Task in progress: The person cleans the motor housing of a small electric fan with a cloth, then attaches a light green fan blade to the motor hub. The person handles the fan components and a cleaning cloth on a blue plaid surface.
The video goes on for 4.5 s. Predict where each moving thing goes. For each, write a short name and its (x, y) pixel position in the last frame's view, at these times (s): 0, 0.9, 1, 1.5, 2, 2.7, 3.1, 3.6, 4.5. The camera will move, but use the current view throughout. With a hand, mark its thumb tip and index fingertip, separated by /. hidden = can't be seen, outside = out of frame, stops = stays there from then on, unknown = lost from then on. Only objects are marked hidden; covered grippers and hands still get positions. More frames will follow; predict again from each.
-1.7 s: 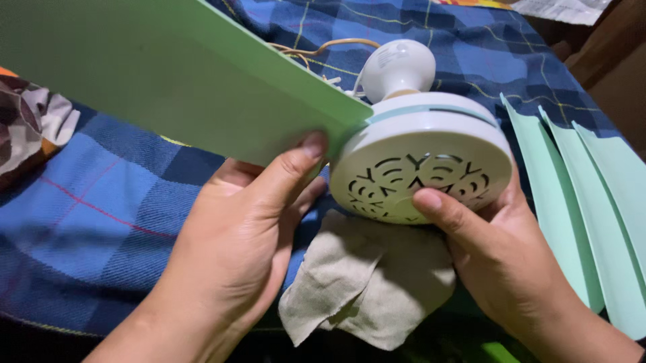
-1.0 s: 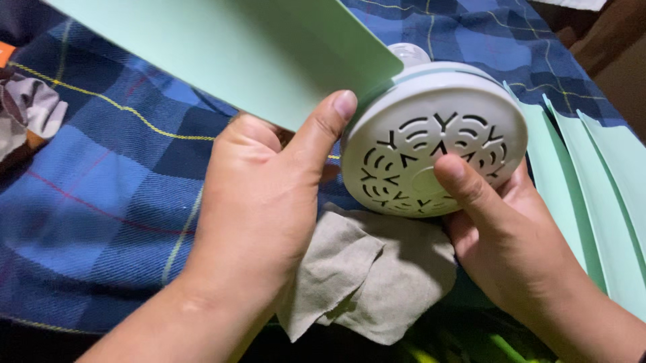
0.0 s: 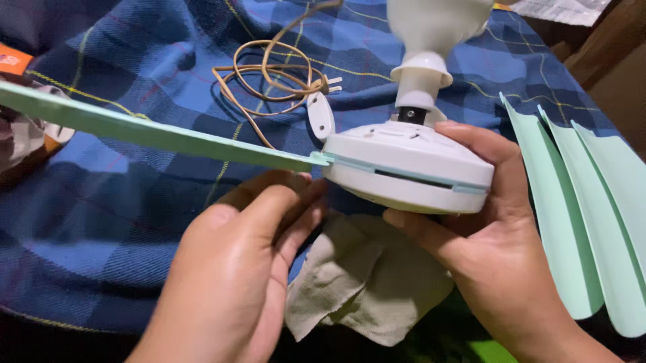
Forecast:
white and blue fan motor housing: (412, 151) (409, 166) (410, 165) (405, 166) (405, 165) (408, 164) (410, 163) (410, 162) (414, 156)
light green fan blade: (151, 129) (136, 162) (136, 157) (134, 175) (134, 171) (141, 178) (142, 164) (144, 157) (142, 156)
left hand: (290, 189)/(316, 174) (275, 181)/(292, 172) (275, 179)/(293, 175) (287, 167)/(303, 186) (295, 170)/(298, 174) (306, 184)/(307, 178) (304, 168)/(321, 179) (314, 170)/(327, 181) (312, 177)/(335, 172)
right hand: (392, 221)/(442, 131) (409, 183)/(409, 139) (394, 175)/(398, 129) (375, 140)/(377, 140) (380, 149)/(369, 135) (391, 155)/(376, 131) (395, 149)/(379, 124) (395, 147)/(380, 121) (397, 142)/(382, 116)

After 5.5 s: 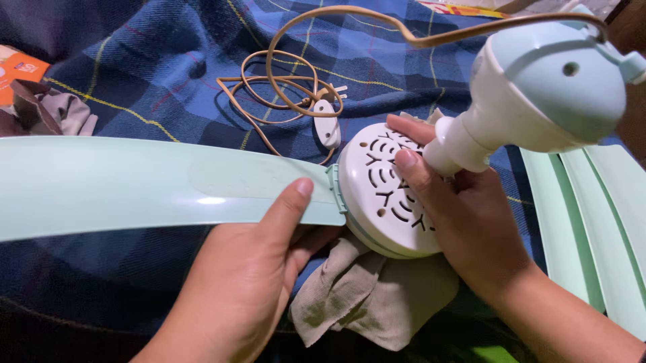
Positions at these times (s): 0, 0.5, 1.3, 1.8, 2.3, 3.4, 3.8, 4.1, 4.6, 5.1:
light green fan blade: (156, 184) (157, 173) (166, 178) (162, 178) (168, 177) (179, 162) (180, 163) (182, 166) (176, 164) (179, 170)
light green fan blade: (561, 227) (561, 227) (561, 227) (561, 227) (561, 227) (561, 227) (534, 209) (535, 223) (518, 254) (567, 250)
left hand: (295, 184)/(324, 179) (330, 209)/(354, 223) (328, 212)/(356, 213) (322, 209)/(352, 209) (312, 202)/(348, 208) (324, 201)/(345, 230) (319, 202)/(344, 235) (323, 197)/(350, 233) (324, 197)/(350, 231) (318, 203)/(349, 236)
right hand: (403, 161)/(390, 131) (404, 156)/(392, 128) (406, 159)/(394, 130) (401, 166)/(397, 132) (483, 178)/(470, 146) (503, 214)/(484, 182) (505, 220)/(482, 181) (521, 204)/(539, 141) (465, 221)/(484, 156) (530, 206)/(527, 162)

